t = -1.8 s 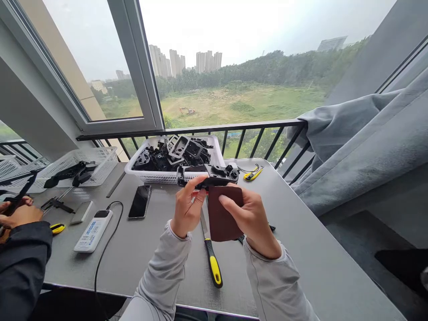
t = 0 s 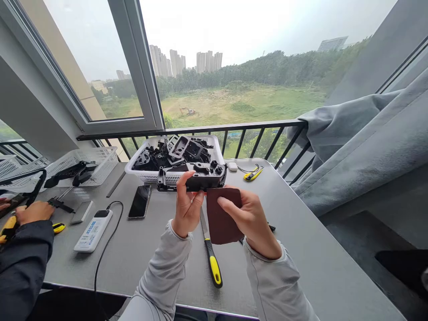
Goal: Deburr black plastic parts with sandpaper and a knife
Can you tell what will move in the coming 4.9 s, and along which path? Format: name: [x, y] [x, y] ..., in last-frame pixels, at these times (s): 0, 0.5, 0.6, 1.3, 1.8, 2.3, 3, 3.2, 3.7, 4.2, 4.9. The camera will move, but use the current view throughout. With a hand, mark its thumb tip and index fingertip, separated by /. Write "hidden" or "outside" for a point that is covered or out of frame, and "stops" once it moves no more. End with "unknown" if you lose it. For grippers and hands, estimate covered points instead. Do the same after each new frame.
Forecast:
reddish-brown sandpaper sheet: [224, 215] [223, 215] [225, 215] [237, 207] [235, 209] [227, 217] [234, 217] [239, 215] [234, 213] [227, 215] [231, 213]
left hand: [202, 191]/[192, 172] [203, 190]/[191, 172] [202, 188]/[188, 170] [200, 186]/[190, 167] [206, 190]/[186, 161] [207, 195]/[192, 172] [202, 191]/[187, 170] [203, 194]/[189, 169] [202, 182]/[198, 169] [203, 181]/[196, 180] [204, 186]/[204, 187]
right hand: [218, 198]/[220, 206] [217, 199]/[222, 207] [218, 198]/[220, 205] [239, 188]/[235, 188] [233, 190]/[231, 193] [220, 199]/[225, 207] [227, 196]/[226, 199] [235, 190]/[232, 190] [232, 192]/[227, 192] [223, 196]/[223, 203] [224, 195]/[228, 205]

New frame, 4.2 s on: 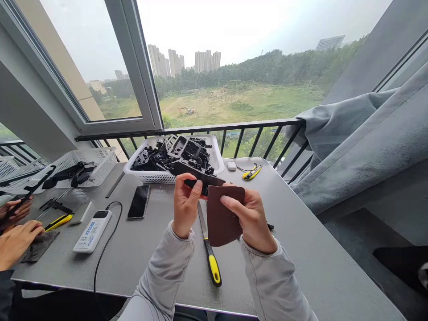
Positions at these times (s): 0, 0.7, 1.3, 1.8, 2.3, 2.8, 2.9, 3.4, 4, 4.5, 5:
black plastic part: [199, 177] [193, 171] [196, 177] [198, 175] [198, 174] [204, 180] [205, 178] [199, 177] [199, 176] [192, 174] [184, 171]
reddish-brown sandpaper sheet: [225, 214] [228, 213] [230, 216] [231, 220] [228, 217] [252, 218] [245, 216] [232, 218] [232, 223] [226, 221] [223, 214]
left hand: [200, 181]/[194, 180] [202, 186]/[202, 187] [207, 189]/[192, 184] [203, 188]/[191, 187] [202, 186]/[190, 186] [201, 187]/[190, 184] [199, 185]/[190, 182] [202, 183]/[186, 182] [200, 181]/[188, 172] [200, 182]/[189, 183] [201, 190]/[197, 189]
right hand: [221, 196]/[221, 202] [222, 195]/[225, 204] [222, 194]/[220, 199] [222, 196]/[217, 197] [220, 197]/[218, 200] [250, 190]/[248, 188] [247, 192]/[245, 191] [232, 196]/[229, 199] [228, 198]/[221, 199] [221, 199]/[216, 200] [216, 198]/[216, 205]

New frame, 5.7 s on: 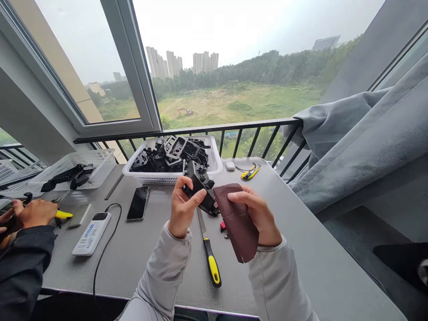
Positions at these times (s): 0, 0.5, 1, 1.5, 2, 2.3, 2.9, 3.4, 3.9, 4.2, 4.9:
black plastic part: [202, 186] [206, 182] [211, 178] [204, 179] [190, 172] [190, 172] [191, 174] [198, 173] [206, 206] [204, 207] [217, 205]
reddish-brown sandpaper sheet: [236, 220] [237, 209] [236, 206] [228, 215] [223, 221] [229, 220] [227, 219] [230, 208] [229, 224] [220, 221] [213, 228]
left hand: [205, 189]/[190, 190] [210, 196]/[198, 170] [218, 197]/[208, 187] [203, 185]/[198, 192] [196, 184]/[198, 194] [197, 183]/[198, 194] [202, 185]/[199, 193] [208, 190]/[197, 185] [195, 217]/[192, 210] [192, 209]/[193, 205] [197, 210]/[189, 211]
right hand: [226, 195]/[221, 196] [232, 185]/[229, 183] [236, 185]/[231, 186] [224, 193]/[217, 191] [215, 202]/[216, 209] [218, 199]/[218, 206] [217, 198]/[215, 204] [224, 188]/[219, 187] [225, 208]/[220, 207] [221, 208]/[218, 208] [214, 215]/[210, 215]

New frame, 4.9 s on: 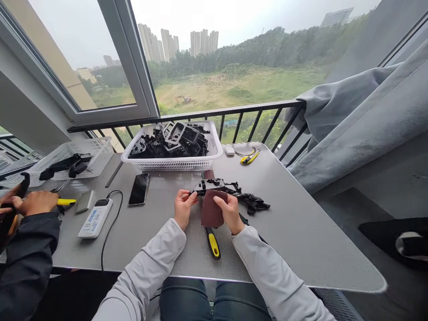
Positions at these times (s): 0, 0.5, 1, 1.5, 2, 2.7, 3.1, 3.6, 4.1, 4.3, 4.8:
black plastic part: [217, 187] [214, 191] [212, 185] [212, 186] [211, 186] [209, 188] [209, 187] [207, 188] [204, 188] stops
reddish-brown sandpaper sheet: [213, 209] [211, 209] [205, 212] [209, 215] [211, 209] [207, 214] [208, 214] [209, 214] [214, 208] [218, 206] [211, 213]
left hand: [197, 193]/[189, 194] [192, 190]/[189, 196] [194, 191]/[191, 198] [196, 192]/[192, 199] [199, 194]/[190, 196] [196, 195]/[189, 198] [196, 196]/[190, 198] [197, 195]/[188, 197] [189, 189]/[182, 193] [189, 190]/[181, 192] [195, 196]/[185, 189]
right hand: [214, 196]/[210, 197] [210, 197]/[207, 198] [205, 199]/[202, 200] [206, 201]/[204, 203] [211, 197]/[210, 199] [206, 203]/[205, 207] [208, 201]/[207, 205] [208, 201]/[206, 203] [215, 195]/[215, 198] [219, 193]/[220, 196] [210, 199]/[209, 202]

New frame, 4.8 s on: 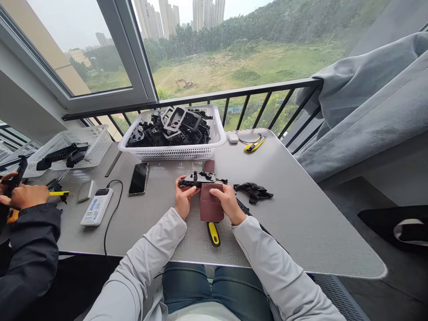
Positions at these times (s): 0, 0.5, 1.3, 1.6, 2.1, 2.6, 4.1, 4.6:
black plastic part: [203, 179] [206, 180] [206, 180] [206, 179] [200, 179] [195, 181] [187, 183] [187, 184]
left hand: [195, 186]/[185, 178] [196, 186]/[188, 179] [196, 186]/[188, 179] [198, 185]/[186, 180] [192, 184]/[179, 177] [194, 188]/[198, 185] [199, 188]/[201, 181] [199, 186]/[202, 183]

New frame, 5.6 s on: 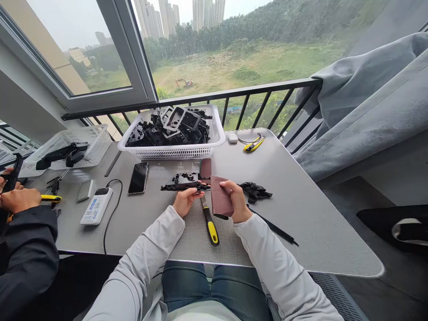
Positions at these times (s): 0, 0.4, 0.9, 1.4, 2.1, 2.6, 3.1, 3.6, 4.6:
reddish-brown sandpaper sheet: [221, 196] [215, 201] [213, 204] [212, 206] [215, 198] [217, 198] [212, 202] [210, 205] [219, 197]
left hand: [198, 188]/[201, 178] [202, 190]/[201, 185] [199, 190]/[203, 185] [199, 191]/[203, 185] [199, 188]/[200, 184] [200, 190]/[201, 186] [199, 185]/[200, 186] [197, 185]/[203, 187] [198, 187]/[198, 186]
right hand: [219, 183]/[217, 184] [215, 188]/[212, 188] [210, 192]/[209, 195] [210, 193]/[212, 197] [214, 186]/[216, 188] [216, 185]/[214, 185] [211, 188]/[209, 190] [208, 192]/[208, 196] [218, 184]/[223, 188]

